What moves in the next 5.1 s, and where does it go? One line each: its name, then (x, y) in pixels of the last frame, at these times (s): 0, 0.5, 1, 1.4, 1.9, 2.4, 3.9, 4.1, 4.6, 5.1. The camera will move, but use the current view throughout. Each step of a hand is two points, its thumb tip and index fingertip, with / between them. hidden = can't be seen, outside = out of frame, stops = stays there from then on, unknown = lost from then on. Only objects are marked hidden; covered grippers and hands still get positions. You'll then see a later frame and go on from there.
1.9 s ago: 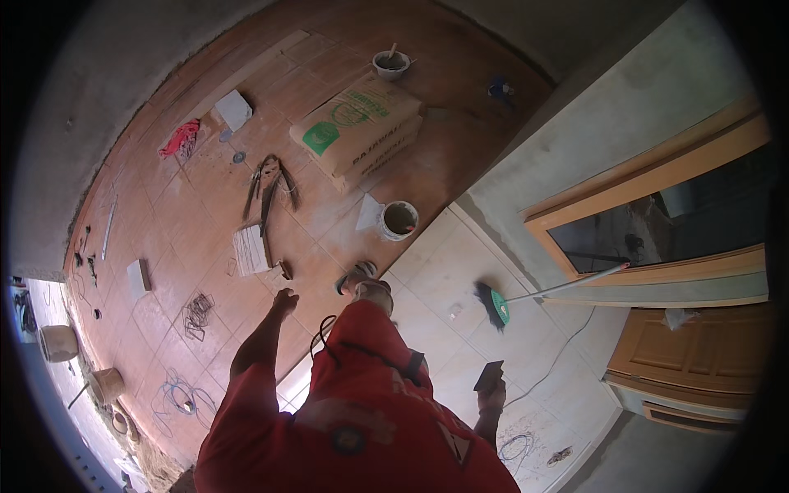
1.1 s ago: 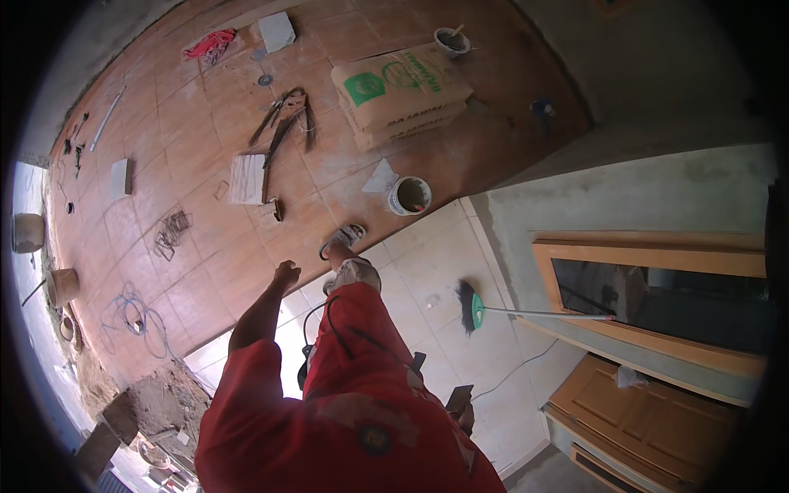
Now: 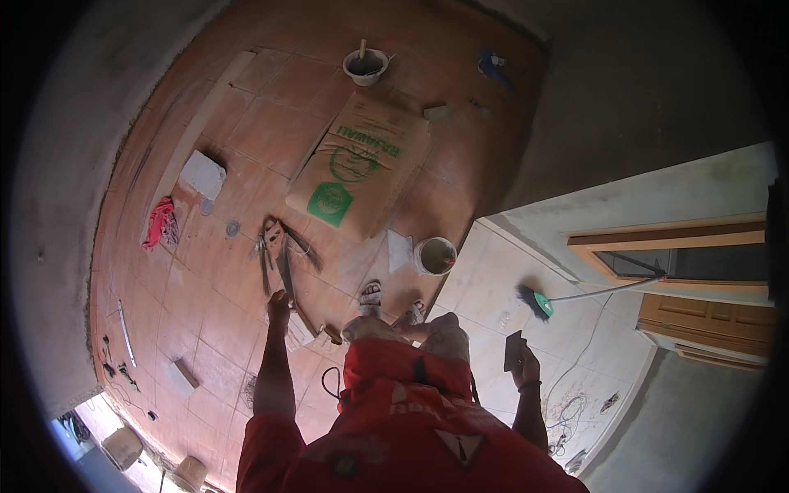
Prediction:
small rectangular steel trowel: (513, 351) (499, 361) (524, 321) (510, 273) (499, 245) (495, 201) (467, 191) (462, 153) (452, 150) (445, 145)
larger rectangular plastering float with wooden handle: (436, 112) (436, 112) (436, 112) (436, 112) (433, 114) (457, 117) (528, 113) (513, 119) (488, 127) (493, 159)
left hand: (286, 295)/(286, 291) (332, 281)/(330, 279) (378, 175)/(373, 172) (428, 112)/(424, 110) (415, 120)/(411, 114) (440, 123)/(439, 126) (520, 101)/(516, 107) (515, 109)/(508, 109) (504, 124)/(494, 121) (509, 153)/(502, 150)
right hand: (525, 347)/(519, 342) (509, 360)/(503, 356) (536, 318)/(529, 315) (520, 273)/(513, 271) (512, 242)/(500, 250) (507, 200)/(498, 206) (469, 199)/(472, 197) (463, 166)/(474, 166) (447, 160)/(466, 167) (433, 154)/(451, 164)

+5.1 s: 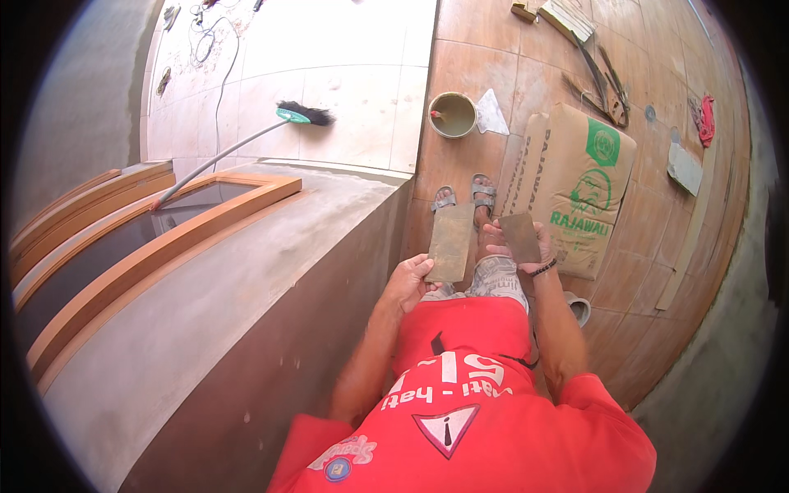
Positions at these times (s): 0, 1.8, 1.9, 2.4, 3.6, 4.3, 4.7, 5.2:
small rectangular steel trowel: (520, 238) (426, 199) (425, 199) (420, 196) stops
larger rectangular plastering float with wooden handle: (450, 243) (407, 207) stops
left hand: (432, 259)/(440, 259) (401, 208)/(409, 205) (401, 208)/(408, 205) (403, 203)/(405, 199) stops
right hand: (533, 222)/(505, 216) (431, 189)/(424, 187) (429, 189)/(423, 186) (423, 185)/(411, 188) stops

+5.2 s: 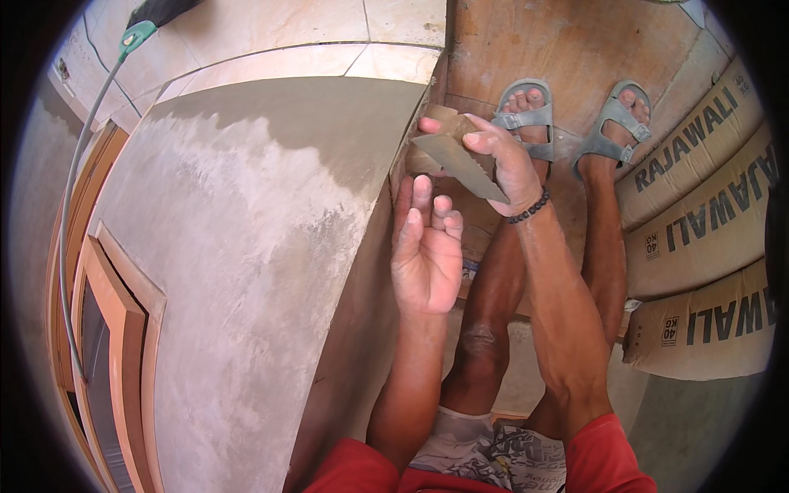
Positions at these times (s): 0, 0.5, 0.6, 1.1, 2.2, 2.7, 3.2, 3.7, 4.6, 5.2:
small rectangular steel trowel: (459, 165) (457, 167) (458, 165) (464, 146) (614, 167) (613, 433) (519, 388) (611, 295) (572, 275) (543, 486)
larger rectangular plastering float with wooden handle: (418, 144) (417, 145) (416, 145) (414, 148) (421, 132) (410, 115) (370, 76) (351, 67) (370, 73) (414, 97)
white mortar bucket with string handle: hidden hidden hidden hidden hidden hidden (660, 353) (660, 353) (622, 327) (571, 451)
pointed trowel with wooden handle: hidden hidden hidden hidden hidden hidden (655, 334) (655, 334) (655, 334) (582, 454)
left hand: (410, 214)/(413, 179) (423, 205)/(421, 187) (427, 197)/(426, 178) (434, 157)/(436, 142) (426, 136)/(426, 131) (408, 114)/(413, 116) (360, 75)/(371, 73) (339, 65)/(344, 60) (372, 76)/(366, 73) (424, 94)/(414, 92)
right hand: (470, 135)/(433, 118) (469, 137)/(431, 119) (470, 135)/(430, 119) (481, 115)/(455, 112) (651, 143)/(597, 119) (632, 440)/(629, 407) (522, 387)/(525, 378) (627, 286)/(631, 279) (576, 284)/(588, 276) outside/(547, 479)

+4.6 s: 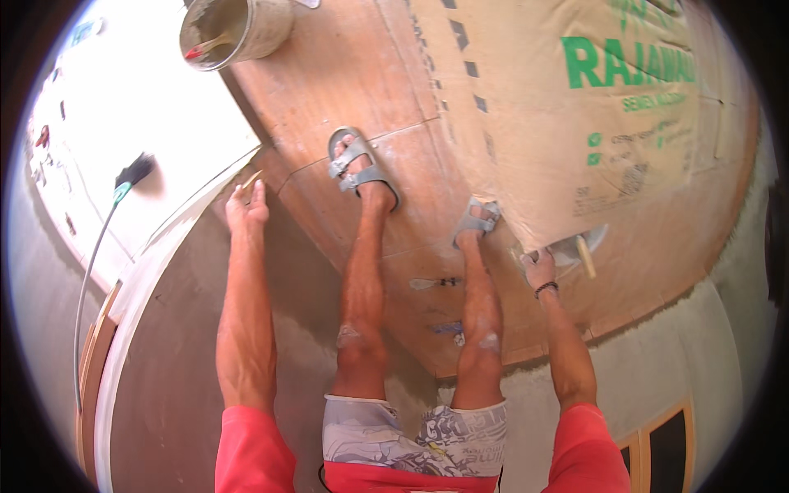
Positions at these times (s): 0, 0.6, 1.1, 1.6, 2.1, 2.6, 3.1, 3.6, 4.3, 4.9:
small rectangular steel trowel: (519, 256) (595, 489) outside (291, 107) (299, 56) outside (354, 76) (358, 79) (376, 102) (384, 114)
larger rectangular plastering float with wooden handle: (245, 186) (267, 186) (278, 195) (279, 190) (274, 195) (268, 196) (265, 197) stops
white mortar bucket with string handle: (574, 244) (560, 408) (159, 247) (231, 95) (284, 77) (310, 83) stops
pointed trowel with wooden handle: (583, 251) (623, 402) (545, 325) (388, 191) (273, 107) (264, 91) stops
left hand: (242, 185)/(247, 188) (267, 180)/(270, 184) (279, 183)/(287, 195) (280, 185)/(288, 191) (277, 192)/(277, 195) (271, 198)/(271, 199) (268, 196)/(269, 196) (261, 198)/(268, 197) stops
right hand: (529, 260)/(538, 246) outside/(597, 477) unknown

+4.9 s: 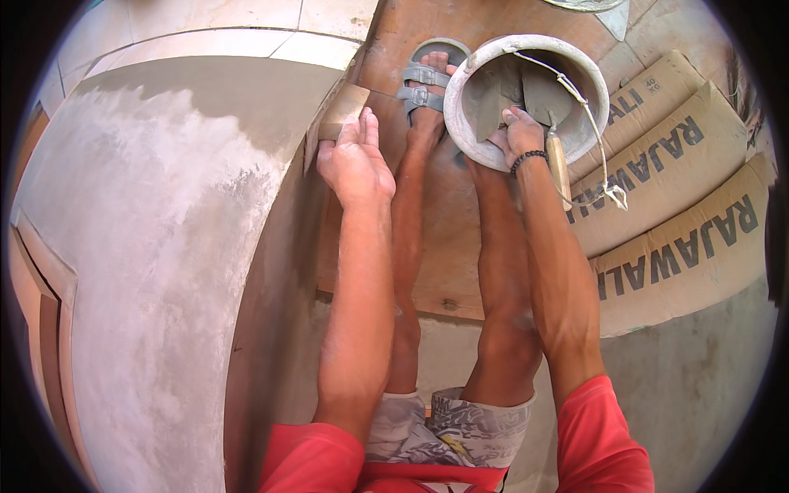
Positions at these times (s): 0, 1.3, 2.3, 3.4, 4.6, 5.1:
small rectangular steel trowel: (497, 113) (446, 121) (454, 116) (455, 114) (433, 101) (363, 87)
right hand: (505, 111)/(504, 107) (470, 113)/(445, 88) (482, 106)/(453, 85) (482, 104)/(455, 83) (456, 84)/(435, 67) (377, 73)/(366, 55)

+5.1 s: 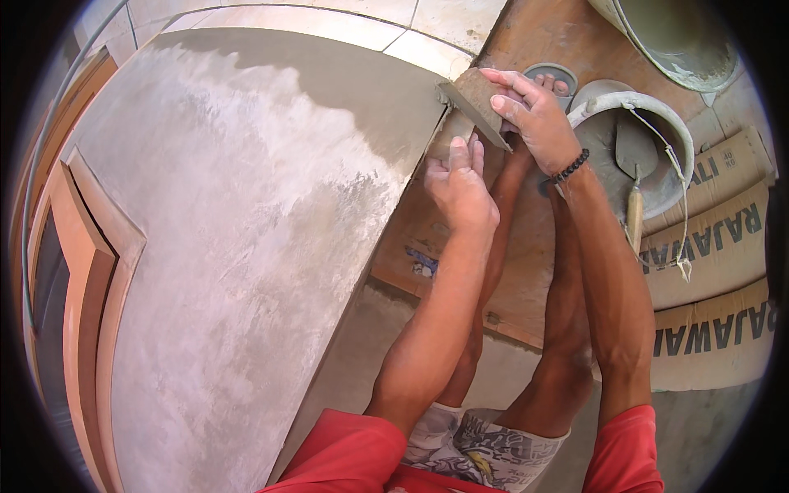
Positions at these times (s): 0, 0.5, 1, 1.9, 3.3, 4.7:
small rectangular steel trowel: (477, 108) (477, 132) (469, 110) (459, 94) (471, 103) (472, 126)
right hand: (494, 99)/(482, 76) (503, 133)/(486, 103) (490, 101)/(476, 75) (466, 74)/(457, 66) (487, 92)/(474, 70) (498, 130)/(487, 87)

